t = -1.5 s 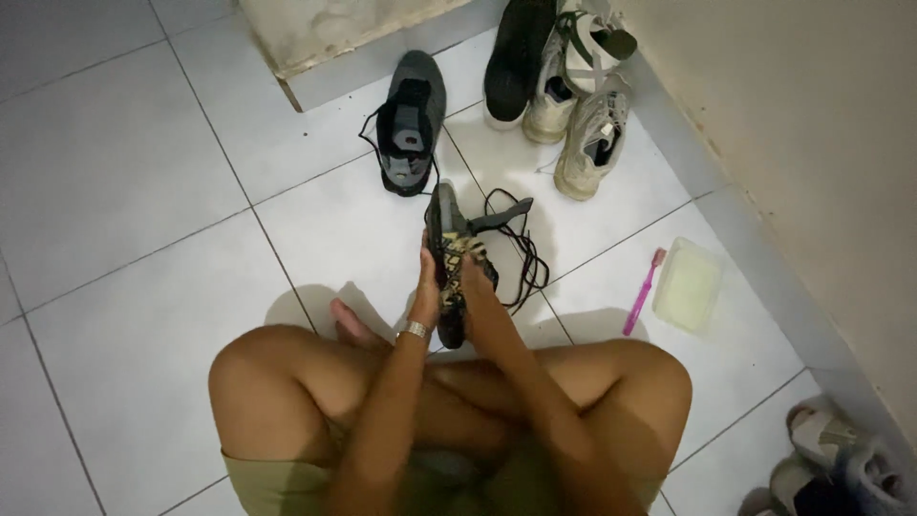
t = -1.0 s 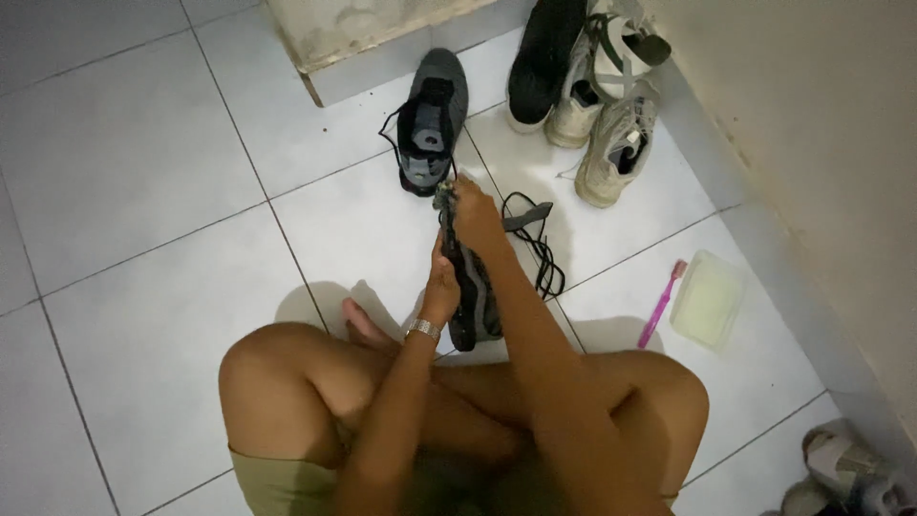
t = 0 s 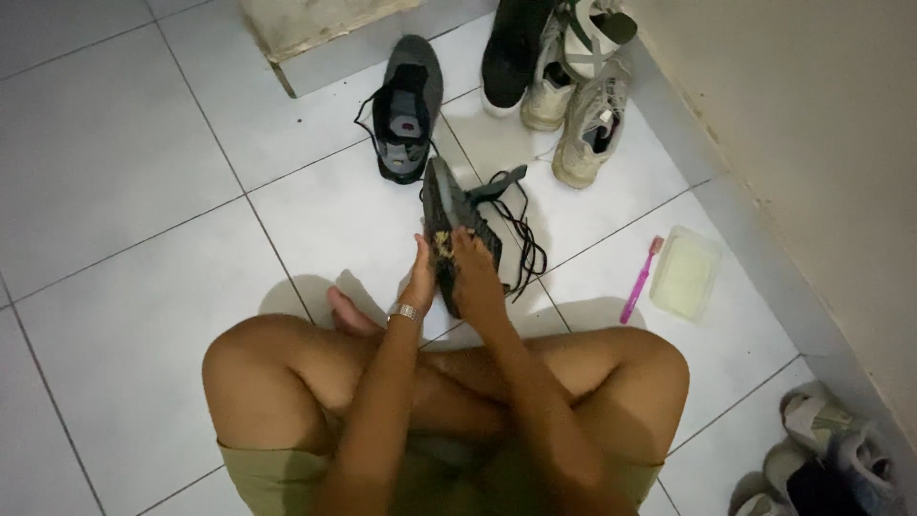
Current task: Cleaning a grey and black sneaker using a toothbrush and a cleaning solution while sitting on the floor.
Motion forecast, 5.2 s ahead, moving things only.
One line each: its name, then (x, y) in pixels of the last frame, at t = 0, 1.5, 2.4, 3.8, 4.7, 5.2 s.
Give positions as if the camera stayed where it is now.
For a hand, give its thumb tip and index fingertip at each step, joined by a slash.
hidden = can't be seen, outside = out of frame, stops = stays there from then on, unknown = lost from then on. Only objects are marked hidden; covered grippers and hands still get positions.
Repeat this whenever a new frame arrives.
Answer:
grey and black sneaker: (456, 234) (448, 240) (452, 228) (433, 236) (453, 250) (422, 222)
leopard-print cloth: (449, 245) (524, 288) (509, 316) (479, 253) (504, 152) (458, 285)
left hand: (413, 234)/(431, 229) (429, 223)/(443, 220) (404, 256)/(436, 244) (399, 290)/(414, 272) (430, 292)/(420, 286) (425, 284)/(417, 282)
right hand: (456, 271)/(452, 231) (524, 307)/(535, 281) (496, 334)/(501, 348) (494, 278)/(484, 247) (526, 162)/(518, 126) (439, 357)/(451, 290)

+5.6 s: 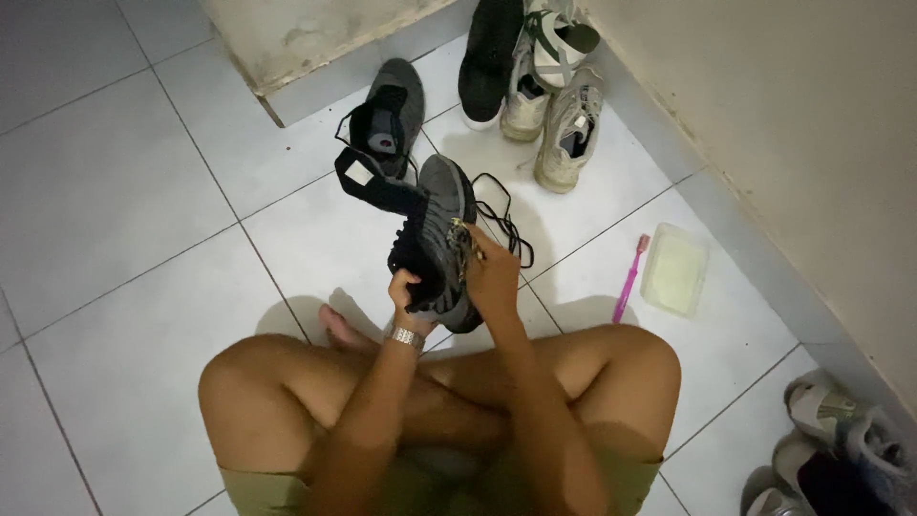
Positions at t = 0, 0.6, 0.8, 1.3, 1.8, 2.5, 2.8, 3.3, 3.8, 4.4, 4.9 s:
grey and black sneaker: (437, 244) (462, 252) (472, 261) (466, 262) (434, 232) (450, 240) (428, 228) (440, 237) (441, 234) (471, 244) (464, 229)
leopard-print cloth: (463, 241) (497, 236) (522, 196) (512, 222) (479, 313) (469, 195) (460, 256) (489, 141) (479, 227) (521, 153) (458, 270)
left hand: (415, 283)/(426, 249) (430, 293)/(435, 296) (435, 299)/(436, 299) (432, 297)/(434, 302) (405, 275)/(413, 251) (458, 280)/(409, 219) (435, 259)/(378, 216) (446, 281)/(390, 230) (446, 280)/(395, 225) (476, 296)/(427, 231) (473, 284)/(416, 225)
right hand: (470, 244)/(460, 225) (499, 226)/(483, 246) (523, 187)/(533, 158) (506, 247)/(498, 219) (499, 329)/(476, 324) (458, 229)/(436, 209) (469, 286)/(454, 258) (499, 166)/(496, 132) (459, 258)/(450, 247) (520, 169)/(521, 147) (480, 293)/(445, 283)

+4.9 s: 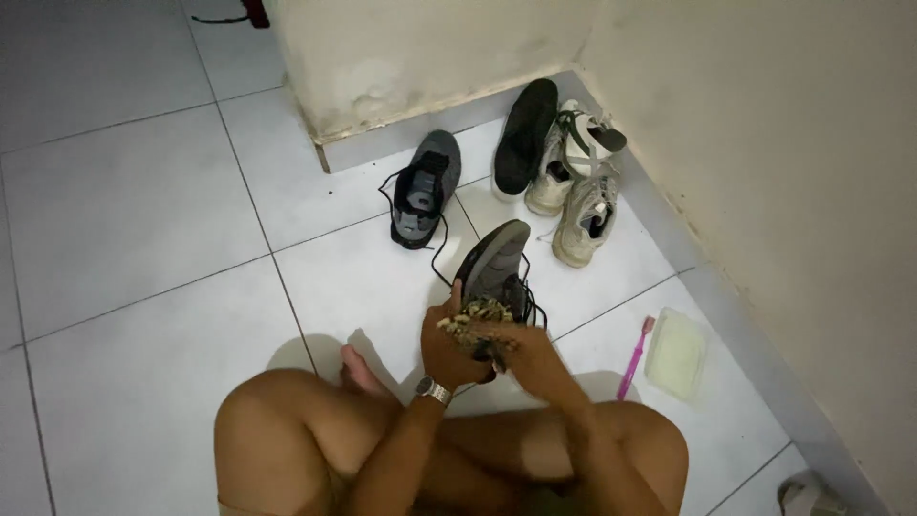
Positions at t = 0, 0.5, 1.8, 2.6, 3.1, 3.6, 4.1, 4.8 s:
grey and black sneaker: (494, 284) (493, 308) (503, 308) (507, 309) (505, 306) (502, 314) (505, 311) (496, 315)
leopard-print cloth: (480, 321) (516, 248) (579, 271) (579, 265) (493, 304) (528, 246) (559, 275) (556, 278)
left hand: (496, 336)/(451, 274) (497, 347)/(471, 292) (497, 351)/(482, 296) (498, 347)/(486, 295) (495, 344)/(481, 326) (495, 350)/(480, 298) (492, 349)/(482, 299) (476, 342)/(471, 309)
right hand: (498, 345)/(466, 332) (512, 283)/(493, 255) (598, 275)/(597, 264) (599, 267)/(599, 255) (492, 329)/(476, 309) (533, 257)/(524, 235) (580, 270)/(575, 262) (580, 286)/(586, 271)

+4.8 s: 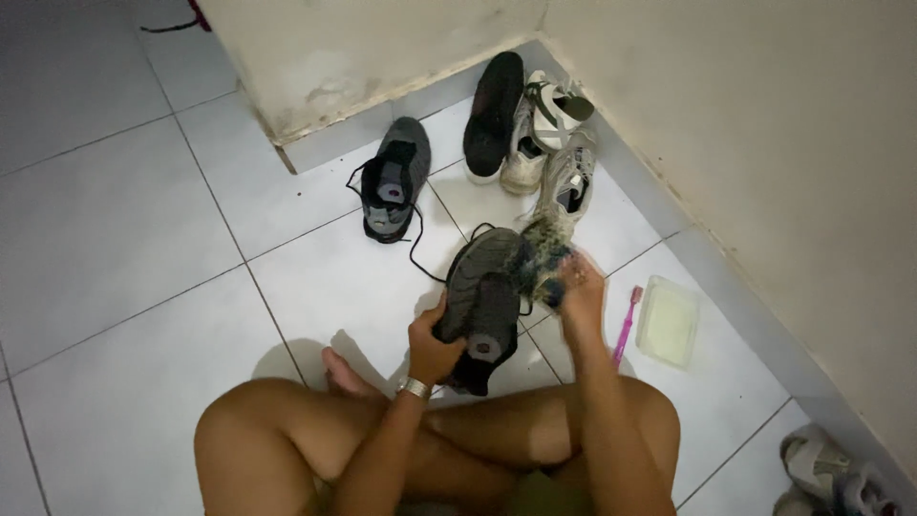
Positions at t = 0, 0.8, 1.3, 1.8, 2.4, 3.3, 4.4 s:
grey and black sneaker: (481, 305) (427, 280) (453, 299) (443, 290) (487, 303) (439, 300) (427, 305)
leopard-print cloth: (542, 261) (475, 330) (496, 225) (482, 342) (478, 316) (471, 280) (493, 356)
left hand: (463, 334)/(455, 301) (393, 317)/(400, 319) (419, 333)/(434, 298) (412, 317)/(420, 302) (453, 313)/(444, 283) (397, 292)/(421, 278) (400, 272)/(402, 295)
right hand: (566, 267)/(572, 251) (480, 366)/(472, 345) (501, 251)/(494, 224) (488, 384)/(483, 365) (513, 307)/(503, 303) (471, 277)/(465, 275) (504, 350)/(488, 346)

